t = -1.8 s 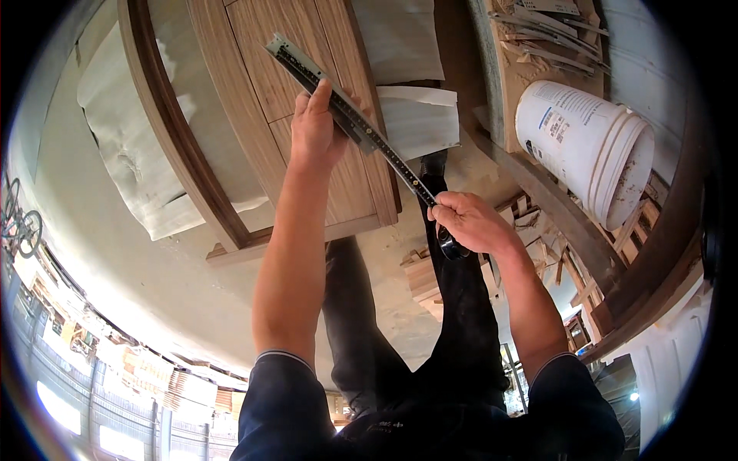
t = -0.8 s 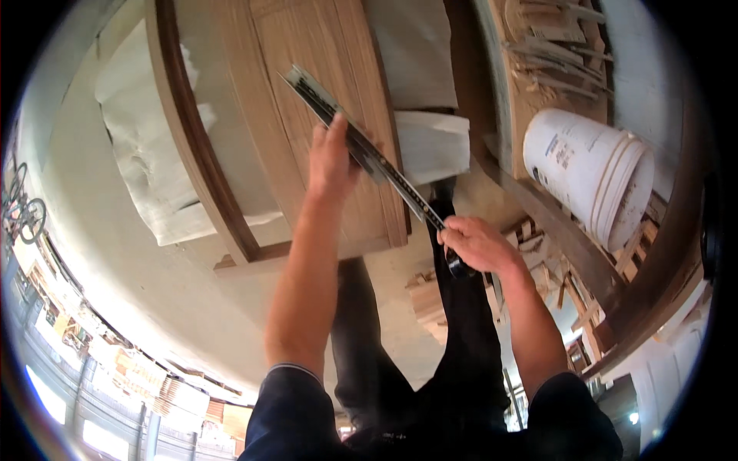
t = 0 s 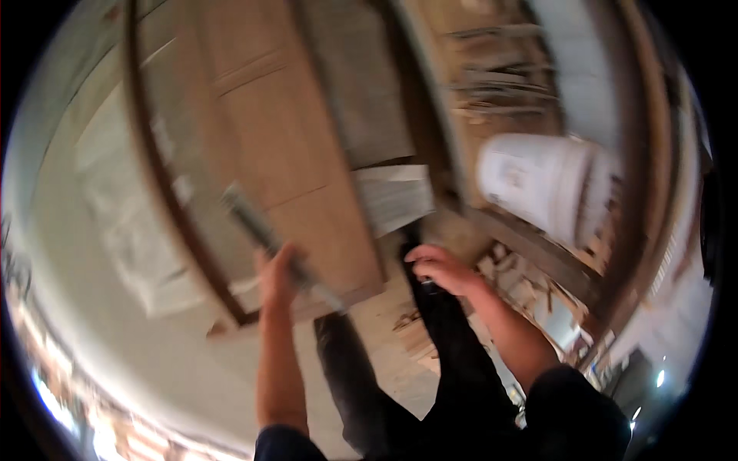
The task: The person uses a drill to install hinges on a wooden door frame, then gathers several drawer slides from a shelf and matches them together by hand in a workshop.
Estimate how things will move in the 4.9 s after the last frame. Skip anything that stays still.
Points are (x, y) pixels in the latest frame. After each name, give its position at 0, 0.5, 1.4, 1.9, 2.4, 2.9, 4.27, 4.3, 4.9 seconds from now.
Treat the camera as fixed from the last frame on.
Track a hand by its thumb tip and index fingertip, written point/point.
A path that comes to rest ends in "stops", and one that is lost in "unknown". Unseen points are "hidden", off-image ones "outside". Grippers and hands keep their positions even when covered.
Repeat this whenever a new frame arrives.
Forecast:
metal drawer slide: (278, 250) (348, 244) (375, 195) (362, 191) (352, 204) (349, 209) (353, 214) (354, 213) (367, 216)
metal drawer slide: (498, 64) (498, 64) (499, 59) (432, 122) (383, 131) (387, 138) (366, 182) (366, 182) (385, 204)
black tape measure: (430, 282) (471, 170) (503, 76) (458, 187) (432, 174) (413, 164) (407, 228) (410, 227) hidden
left hand: (290, 244)/(290, 246) (367, 252)/(362, 244) (392, 207)/(384, 201) (370, 195)/(374, 191) (361, 208)/(366, 205) (359, 212)/(363, 208) (365, 217)/(363, 209) (365, 218)/(363, 209) (380, 225)/(373, 209)
right hand: (417, 270)/(410, 263) (466, 149)/(465, 155) (495, 60)/(497, 63) (446, 171)/(443, 167) (398, 177)/(403, 178) (403, 152)/(404, 147) (396, 213)/(392, 203) (397, 212)/(392, 201) (388, 203)/(391, 205)

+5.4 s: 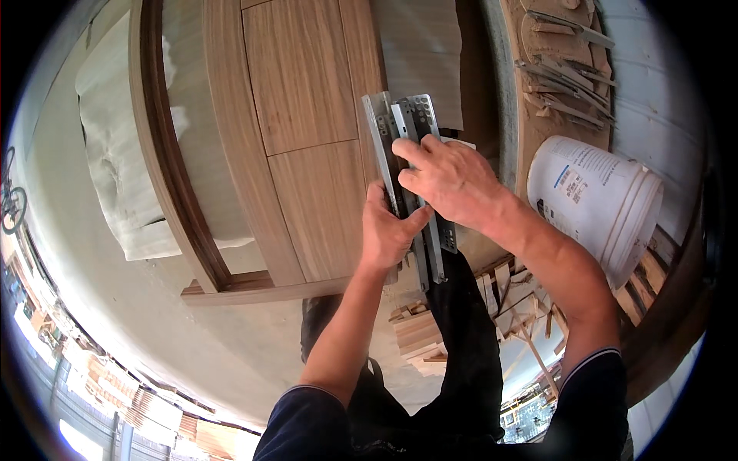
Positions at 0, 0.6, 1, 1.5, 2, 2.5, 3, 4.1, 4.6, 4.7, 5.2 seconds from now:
metal drawer slide: (397, 190) (408, 192) (408, 207) (510, 357) (643, 394) (647, 367) (650, 365) hidden hidden hidden hidden
metal drawer slide: (429, 187) (436, 192) (436, 206) (549, 362) (654, 400) (657, 373) (667, 365) hidden hidden hidden hidden
black tape measure: hidden (467, 230) hidden hidden hidden hidden hidden (459, 202) (458, 204) (447, 209) (298, 247)
wooden door frame panel: (277, 67) (277, 67) (277, 67) (277, 67) (277, 67) (277, 67) (277, 67) (293, 79) (294, 81) (279, 78) outside
white foam sheet: (421, 71) (421, 71) (421, 71) (421, 71) (421, 71) (421, 71) (421, 71) (439, 95) (453, 74) (444, 73) (309, 94)
left hand: (428, 207)/(404, 188) (431, 209)/(415, 189) (425, 231)/(418, 207) (506, 396)/(536, 335) (617, 421)/(619, 409) (623, 378)/(616, 377) (590, 393)/(593, 373) (260, 291)/(285, 276) (257, 292)/(284, 275) (240, 292)/(264, 276) (213, 330)/(240, 319)
right hand: (424, 181)/(426, 181) (444, 199)/(442, 169) (442, 220)/(444, 181) (495, 417)/(525, 317) (638, 420)/(652, 377) (644, 395)/(666, 359) (638, 388)/(673, 350) (457, 187)/(456, 182) (457, 184)/(461, 183) (447, 189)/(450, 191) (291, 231)/(297, 224)

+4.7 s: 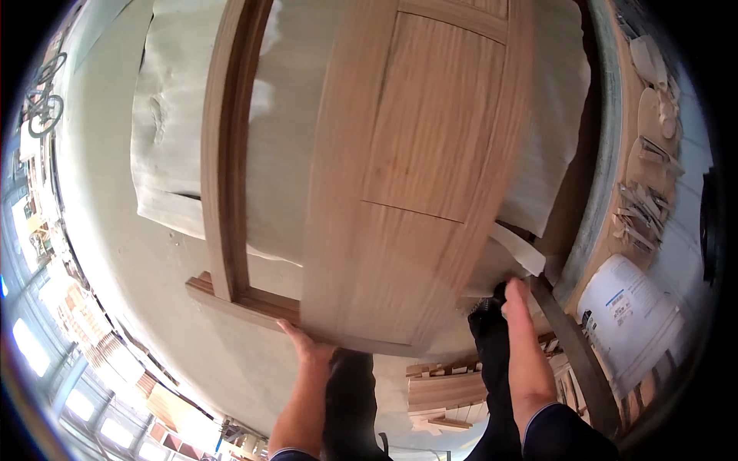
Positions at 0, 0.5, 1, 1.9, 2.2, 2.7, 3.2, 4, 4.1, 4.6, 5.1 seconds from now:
black tape measure: (503, 293) (355, 292) (452, 319) (427, 84) (430, 86) (428, 86) (420, 83) (416, 79) (410, 78) (422, 80) (442, 82)
wooden door frame panel: (386, 104) outside stops
white foam sheet: (544, 161) (414, 139) (586, 74) stops
metal drawer slide: hidden hidden hidden hidden hidden hidden hidden (635, 222) (631, 216) (645, 248) (661, 240)
left hand: (277, 320)/(305, 307) (231, 345)/(260, 339) (316, 308)/(333, 289) (420, 93)/(407, 82) (425, 93)/(412, 84) (421, 92)/(409, 79) (413, 92)/(401, 77) (410, 91)/(398, 73) (405, 91)/(394, 74) (411, 93)/(404, 68) (579, 56)/(568, 40)
right hand: (510, 274)/(509, 275) (354, 274)/(360, 267) (452, 288)/(448, 273) (621, 172)/(632, 196) (627, 195)/(626, 195) (604, 212)/(599, 224) (606, 226)/(605, 222) (638, 203)/(631, 213) (635, 206)/(627, 211) (635, 244)/(634, 242) (613, 246)/(604, 249)

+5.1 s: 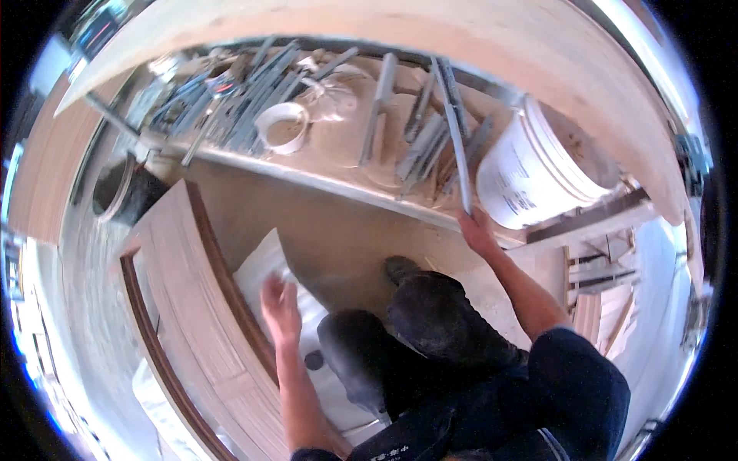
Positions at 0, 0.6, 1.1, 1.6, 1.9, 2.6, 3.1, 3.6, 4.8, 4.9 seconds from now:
metal drawer slide: (454, 127) (269, 263) (286, 249) (292, 253) (304, 258) (333, 276) (334, 271) (322, 261) (265, 268) (280, 264)
metal drawer slide: (420, 146) (420, 146) (420, 146) (420, 146) (420, 146) (420, 139) (446, 139) (413, 152) (287, 259) (289, 253)
left hand: (286, 283)/(276, 275) (174, 281)/(194, 248) (219, 271)/(255, 238) (242, 250)/(269, 232) (259, 252)/(274, 236) (304, 264)/(314, 259) (307, 258)/(315, 251) (306, 245)/(314, 234) (241, 249)/(250, 235) (257, 247)/(264, 234)
right hand: (457, 211)/(462, 216) (452, 254)/(454, 242) (391, 165)/(368, 174) (365, 225)/(354, 237) (356, 243)/(344, 245) (392, 165)/(407, 146) (436, 147)/(437, 148) (437, 209)/(415, 190) (354, 268)/(356, 266) (349, 265)/(351, 263)

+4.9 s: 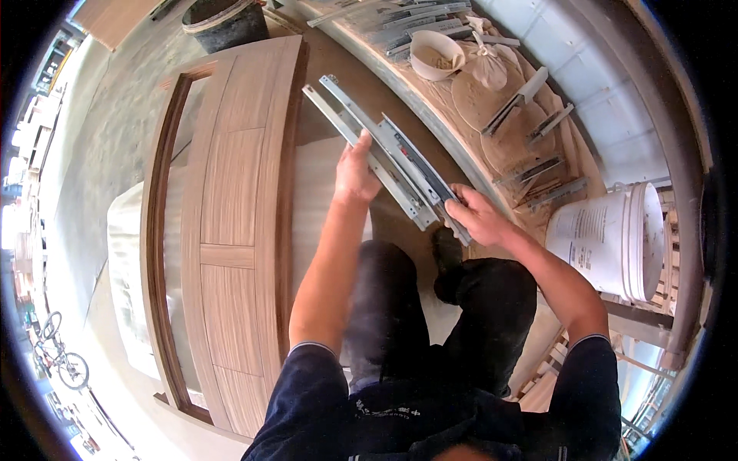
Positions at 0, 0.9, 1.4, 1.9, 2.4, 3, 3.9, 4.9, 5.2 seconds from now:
metal drawer slide: (376, 161) (402, 189) (395, 187) (393, 190) (388, 193) (393, 189) (415, 198) (387, 189) (388, 190)
metal drawer slide: (404, 156) (414, 171) (410, 174) (412, 176) (417, 178) (412, 175) (438, 197) (413, 180) (416, 183)
left hand: (363, 132)/(376, 126) (398, 163)/(409, 156) (386, 160)/(400, 152) (387, 164)/(397, 155) (377, 163)/(391, 153) (384, 161)/(402, 155) (419, 179)/(440, 177) (375, 160)/(394, 150) (377, 161)/(396, 152)
right hand: (448, 204)/(444, 205) (452, 222)/(453, 207) (461, 230)/(460, 206) (458, 237)/(457, 212) (464, 197)/(461, 194) (440, 208)/(435, 201) (435, 154)/(431, 154) (481, 241)/(471, 229) (490, 241)/(478, 224)

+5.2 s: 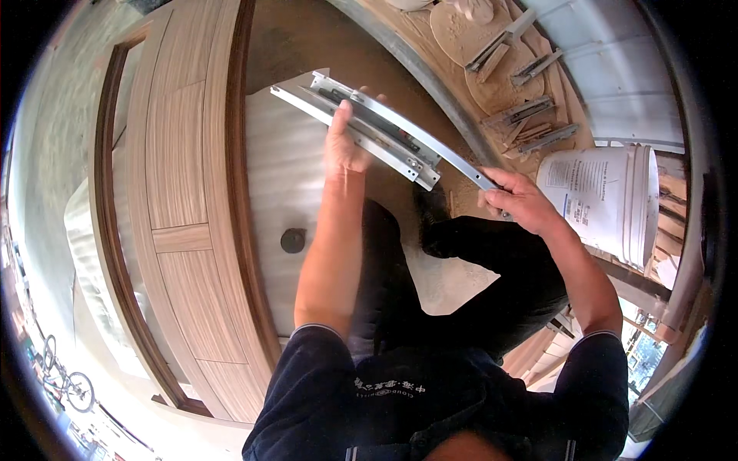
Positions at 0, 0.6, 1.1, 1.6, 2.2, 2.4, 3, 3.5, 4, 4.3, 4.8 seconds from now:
metal drawer slide: (361, 136) (376, 146) (369, 145) (357, 131) hidden hidden hidden hidden hidden hidden hidden
metal drawer slide: (398, 127) (405, 131) (374, 107) (384, 114) hidden hidden hidden hidden hidden hidden hidden
left hand: (345, 102)/(368, 91) (369, 108)/(375, 100) (374, 112)/(381, 106) (386, 124)/(389, 118) (664, 359)/(689, 250) (629, 285)/(643, 226) (510, 161)/(512, 153) (416, 149)/(411, 150) (428, 152)/(428, 154) (425, 148)/(428, 150) (423, 137)/(426, 143)
right hand: (488, 196)/(472, 175) (471, 147)/(455, 144) (425, 140)/(424, 134) (409, 183)/(427, 131) unknown

